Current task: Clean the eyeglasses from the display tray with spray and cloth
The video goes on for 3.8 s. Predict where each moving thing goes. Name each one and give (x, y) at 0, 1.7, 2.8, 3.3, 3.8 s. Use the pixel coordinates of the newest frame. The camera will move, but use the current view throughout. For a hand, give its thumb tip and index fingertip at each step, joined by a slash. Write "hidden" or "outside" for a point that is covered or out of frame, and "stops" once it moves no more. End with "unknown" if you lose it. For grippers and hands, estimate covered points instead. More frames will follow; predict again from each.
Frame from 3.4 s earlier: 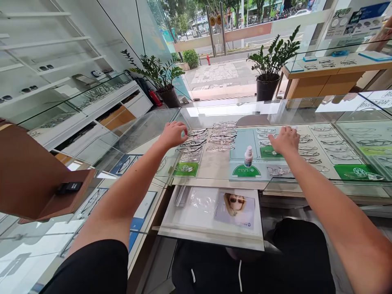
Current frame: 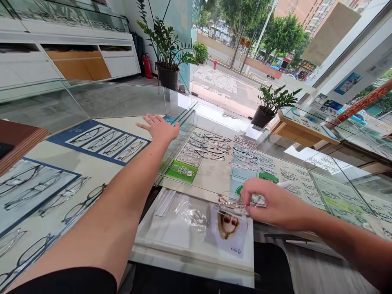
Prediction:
thin metal-framed eyeglasses: (234, 207) (218, 131) stops
right hand: (249, 209)/(249, 211) (221, 251)/(217, 236) unknown

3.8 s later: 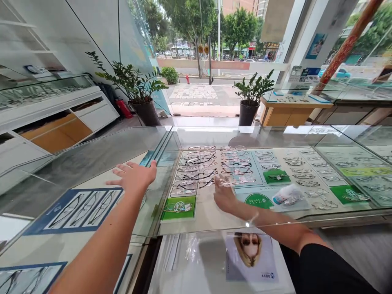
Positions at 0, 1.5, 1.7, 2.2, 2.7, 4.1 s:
dark thin-framed eyeglasses: (222, 180) (199, 141) (199, 143) (203, 143) stops
white sliding drawer: (217, 263) (217, 263) (217, 263) (217, 263) (217, 272) hidden
left hand: (155, 162)/(126, 163) (154, 161)/(131, 163) (154, 161)/(130, 163) (153, 159)/(127, 162) (154, 160)/(128, 162) (155, 179)/(139, 172)
right hand: (214, 196)/(210, 185) (199, 149)/(200, 143) (201, 150)/(202, 145) (192, 183)/(195, 171) outside/(275, 287) (277, 211)/(282, 183)

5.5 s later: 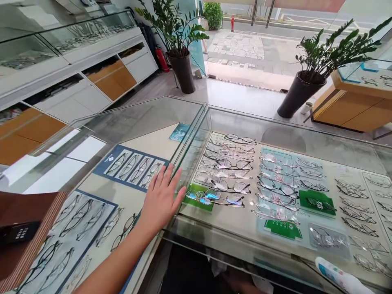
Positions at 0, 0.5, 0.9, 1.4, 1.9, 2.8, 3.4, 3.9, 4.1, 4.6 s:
clear thin-framed eyeglasses: (218, 199) (218, 199) (218, 199) (218, 199) (218, 199) (227, 224) (211, 206) (212, 209) (212, 208) (210, 211)
left hand: (184, 188)/(182, 169) (184, 186)/(181, 168) (186, 182)/(182, 165) (188, 180)/(184, 164) (228, 217)/(230, 204) (243, 259)/(233, 244) (201, 226)/(201, 216) (207, 231)/(207, 226) (208, 230)/(207, 226) (205, 224)/(202, 220)

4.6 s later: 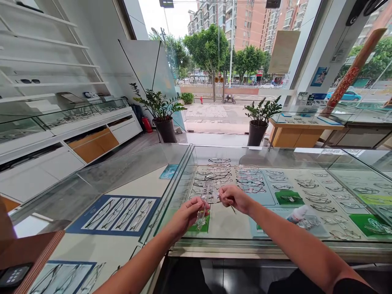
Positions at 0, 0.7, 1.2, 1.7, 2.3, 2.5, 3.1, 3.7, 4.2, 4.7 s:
clear thin-framed eyeglasses: (207, 207) (207, 206) (208, 206) (207, 207) (204, 208) (201, 212) (212, 220) (327, 284) outside outside
left hand: (204, 202)/(202, 209) (204, 203)/(202, 207) (207, 208)/(205, 213) (206, 207)/(204, 213) (199, 201)/(198, 206) (197, 200)/(194, 204) (209, 213)/(207, 218) outside outside/(357, 284) (306, 220)/(300, 212)
right hand: (222, 198)/(225, 198) (218, 194)/(216, 195) (214, 201)/(214, 202) (214, 202)/(214, 204) (222, 192)/(215, 209) (232, 222)/(215, 227) (223, 242)/(216, 229) outside/(291, 267) outside/(349, 276) outside/(368, 279)

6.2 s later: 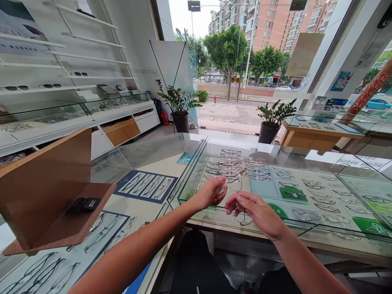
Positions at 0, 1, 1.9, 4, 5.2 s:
clear thin-framed eyeglasses: (241, 212) (255, 186) (288, 190) (238, 206) (272, 244)
small white spray bottle: (219, 189) (220, 185) (196, 164) stops
white cleaning cloth with red print: hidden hidden hidden outside (247, 221)
left hand: (226, 175)/(217, 200) (225, 172)/(221, 193) (202, 167)/(196, 161) (237, 211)/(238, 196) (257, 243)/(247, 218)
right hand: (236, 195)/(226, 206) (260, 175)/(249, 177) (292, 176)/(285, 181) outside (263, 212)/(263, 218)

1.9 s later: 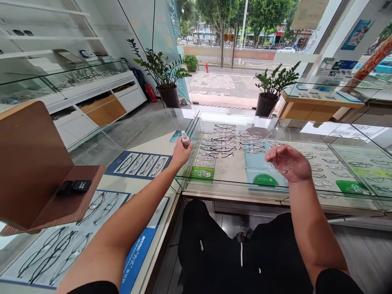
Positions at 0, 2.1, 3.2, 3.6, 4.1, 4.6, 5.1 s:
clear thin-framed eyeglasses: (279, 162) (228, 179) (259, 211) (252, 214) (248, 207) (243, 190) (248, 191)
white cleaning cloth with red print: hidden outside (235, 192) (241, 199) (242, 198) (244, 184) (254, 170)
left hand: (191, 144)/(185, 138) (227, 184)/(228, 170) (245, 211)/(237, 190) (245, 215)/(240, 197) (242, 204)/(234, 192) (237, 190)/(229, 170) (251, 211)/(242, 181)
right hand: (284, 148)/(276, 153) outside (251, 185)/(252, 190) (240, 203)/(239, 203) (238, 206)/(238, 201) (239, 182)/(237, 186) (257, 165)/(254, 164)

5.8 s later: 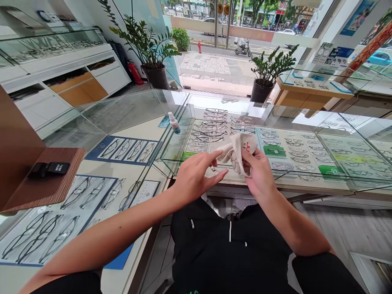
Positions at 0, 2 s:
clear thin-framed eyeglasses: (230, 162) (223, 158)
left hand: (226, 171)/(225, 153) (223, 164)/(217, 145)

